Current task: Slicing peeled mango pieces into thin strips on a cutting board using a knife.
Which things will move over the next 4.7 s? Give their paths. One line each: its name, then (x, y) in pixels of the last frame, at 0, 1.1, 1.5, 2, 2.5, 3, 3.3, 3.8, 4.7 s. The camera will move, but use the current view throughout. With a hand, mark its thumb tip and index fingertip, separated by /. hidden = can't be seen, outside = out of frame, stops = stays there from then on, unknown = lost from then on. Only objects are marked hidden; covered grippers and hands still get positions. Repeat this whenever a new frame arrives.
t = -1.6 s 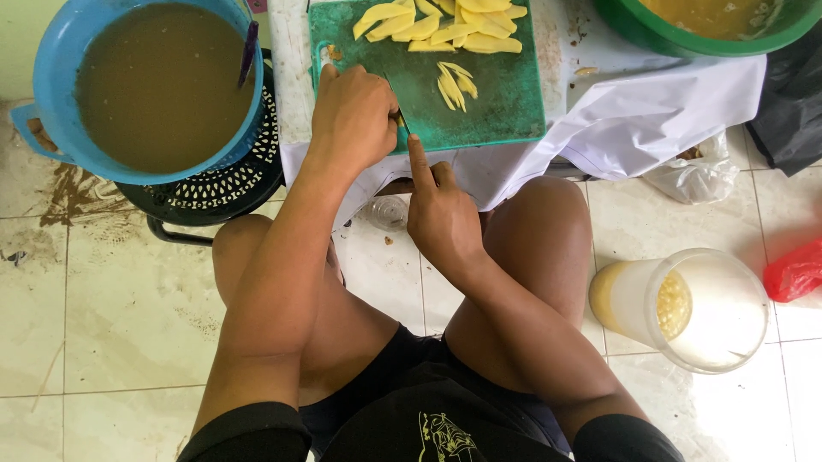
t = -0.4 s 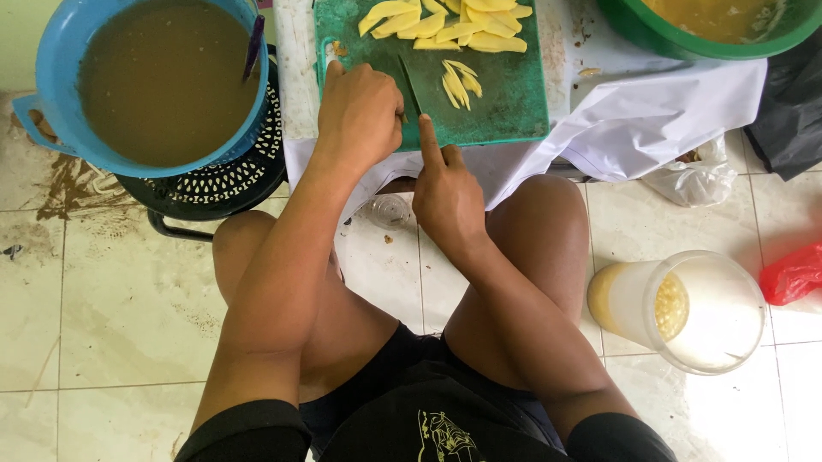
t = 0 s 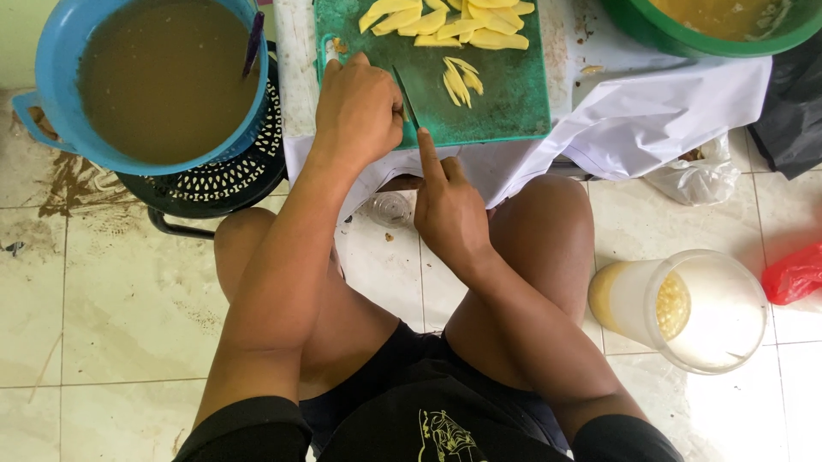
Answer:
black-handled kitchen knife: (414, 115) (405, 109) (441, 96) (408, 117) (408, 116) (407, 118) (407, 117) (409, 118) (431, 116)
left hand: (383, 108)/(385, 119) (383, 105)/(387, 115) (380, 109)/(388, 120) (374, 111)/(379, 122) (377, 109)/(378, 123) (375, 111)/(380, 121) (375, 112)/(382, 122) (377, 114)/(386, 124) (366, 103)/(383, 98)
right hand: (430, 183)/(427, 133) (423, 176)/(417, 123) (453, 162)/(453, 112) (429, 187)/(423, 134) (428, 187)/(423, 135) (427, 188)/(421, 136) (420, 183)/(417, 136) (426, 182)/(419, 132) (458, 174)/(443, 129)

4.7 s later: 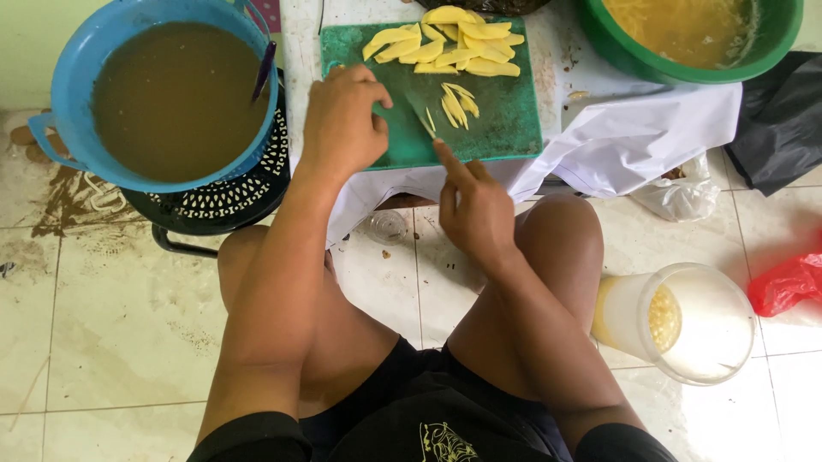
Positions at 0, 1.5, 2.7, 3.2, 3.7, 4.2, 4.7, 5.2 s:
black-handled kitchen knife: (429, 131) (477, 135) (421, 136) (415, 139) (411, 140) (409, 136) (412, 145) (445, 123)
peeled mango slice: hidden (393, 38) (402, 125) (409, 135) stops
left hand: (367, 118)/(383, 114) (386, 35)/(391, 18) (387, 125)/(390, 111) (391, 133)/(395, 137) stops
right hand: (455, 186)/(441, 143) (480, 175)/(479, 132) (438, 186)/(435, 143) (431, 195)/(428, 150) (426, 200)/(423, 153) (424, 196)/(419, 147) (428, 207)/(427, 160) (457, 183)/(454, 136)

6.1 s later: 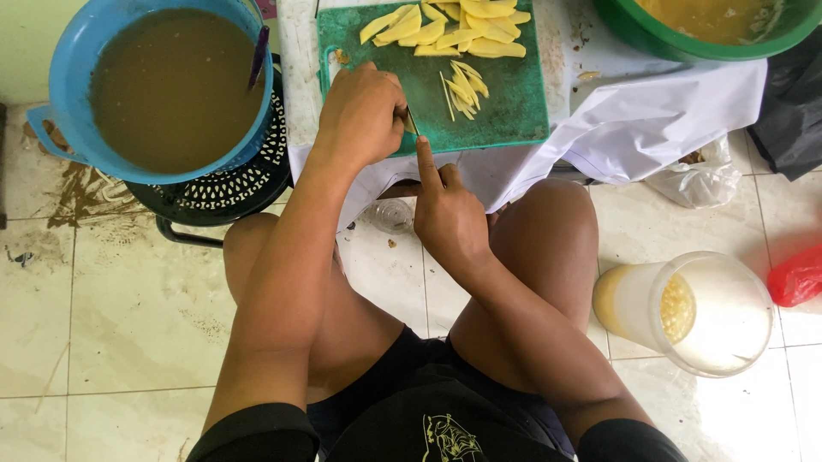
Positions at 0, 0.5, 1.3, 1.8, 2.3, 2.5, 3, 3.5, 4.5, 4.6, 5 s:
black-handled kitchen knife: (415, 128) (411, 120) (443, 113) (416, 129) stops
right hand: (428, 190)/(426, 141) (427, 184)/(422, 132) (463, 172)/(449, 126) (429, 189)/(427, 140) (428, 191)/(427, 142) (426, 188)/(426, 140) (426, 189)/(424, 139) (433, 191)/(431, 139) (428, 190)/(426, 142) stops

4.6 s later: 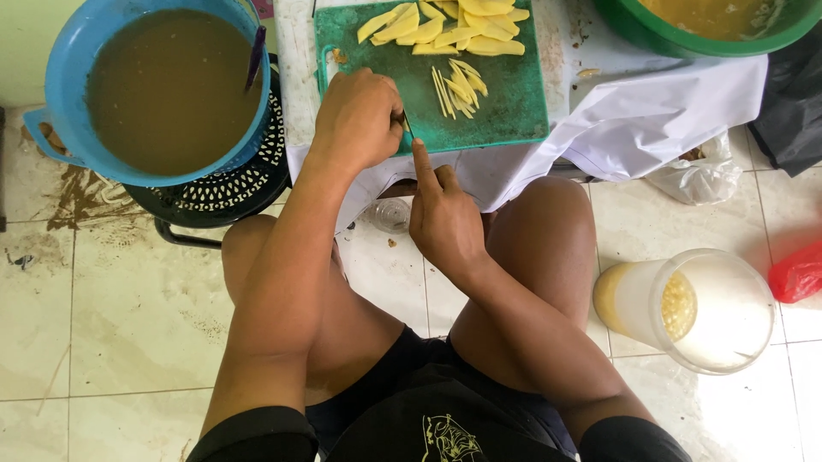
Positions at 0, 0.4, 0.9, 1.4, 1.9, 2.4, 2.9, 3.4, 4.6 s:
black-handled kitchen knife: (410, 130) (409, 130) (403, 115) (447, 107) (416, 124) (412, 130) (405, 117) (442, 109) (429, 115)
right hand: (425, 192)/(422, 143) (421, 192)/(421, 143) (420, 182)/(417, 130) (465, 163)/(455, 120) (429, 187)/(429, 140) (422, 191)/(423, 143) (420, 182)/(419, 130) (451, 174)/(453, 124) (445, 177)/(442, 128)

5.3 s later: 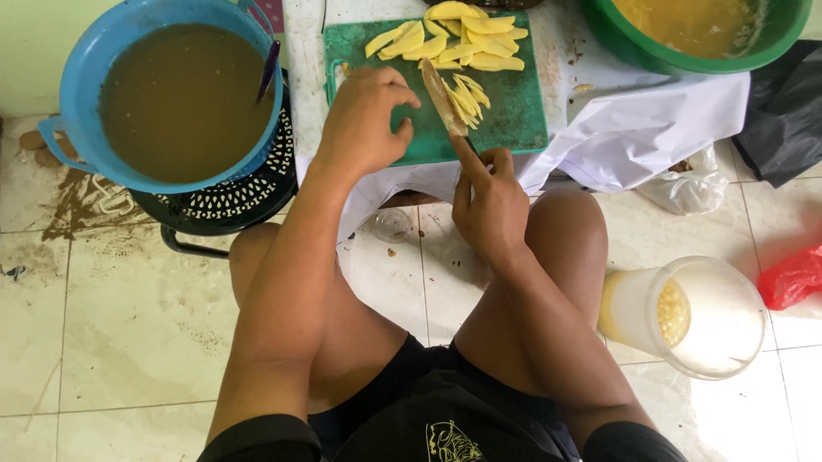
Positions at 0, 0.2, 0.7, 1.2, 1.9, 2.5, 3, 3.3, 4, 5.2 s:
black-handled kitchen knife: (456, 128) (466, 115) outside outside (498, 5) (427, 97) (417, 122) (413, 123) stops
peeled mango slice: hidden hidden (379, 31) (384, 38) (381, 47) (401, 117) stops
left hand: (403, 122)/(414, 113) (411, 115)/(422, 105) (379, 77)/(379, 66) (380, 67)/(382, 60) (380, 59)/(387, 58) (386, 113)/(398, 104) (390, 118)/(392, 116) (385, 115)/(388, 119) stops
right hand: (470, 174)/(457, 137) (482, 171)/(471, 130) outside (500, 27)/outside (510, 44)/(512, 17) (446, 132)/(442, 101) (439, 168)/(429, 131) (436, 173)/(427, 131) (428, 186)/(420, 139) (430, 182)/(421, 137)

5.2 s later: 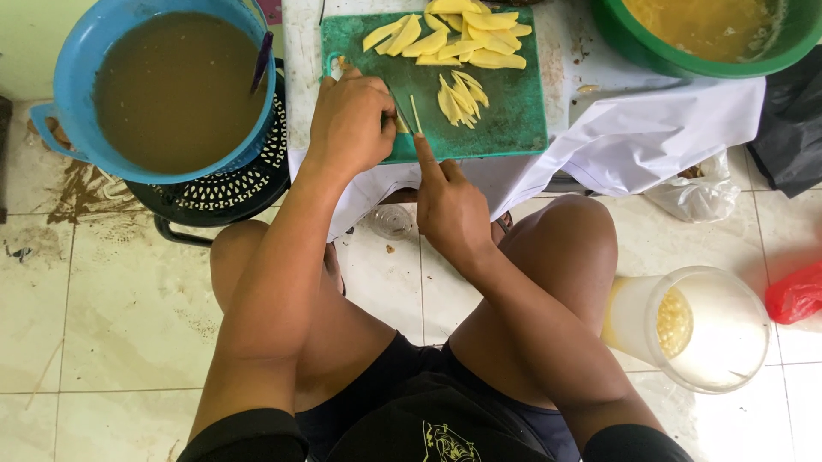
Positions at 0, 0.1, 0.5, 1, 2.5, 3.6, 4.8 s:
black-handled kitchen knife: (408, 126) (407, 127) (407, 131) (400, 116) (404, 127) (431, 107) (395, 113)
right hand: (430, 184)/(422, 138) (425, 182)/(418, 139) (426, 188)/(421, 143) (421, 175)/(415, 126) (426, 182)/(418, 135) (449, 165)/(445, 116) (415, 173)/(409, 122)

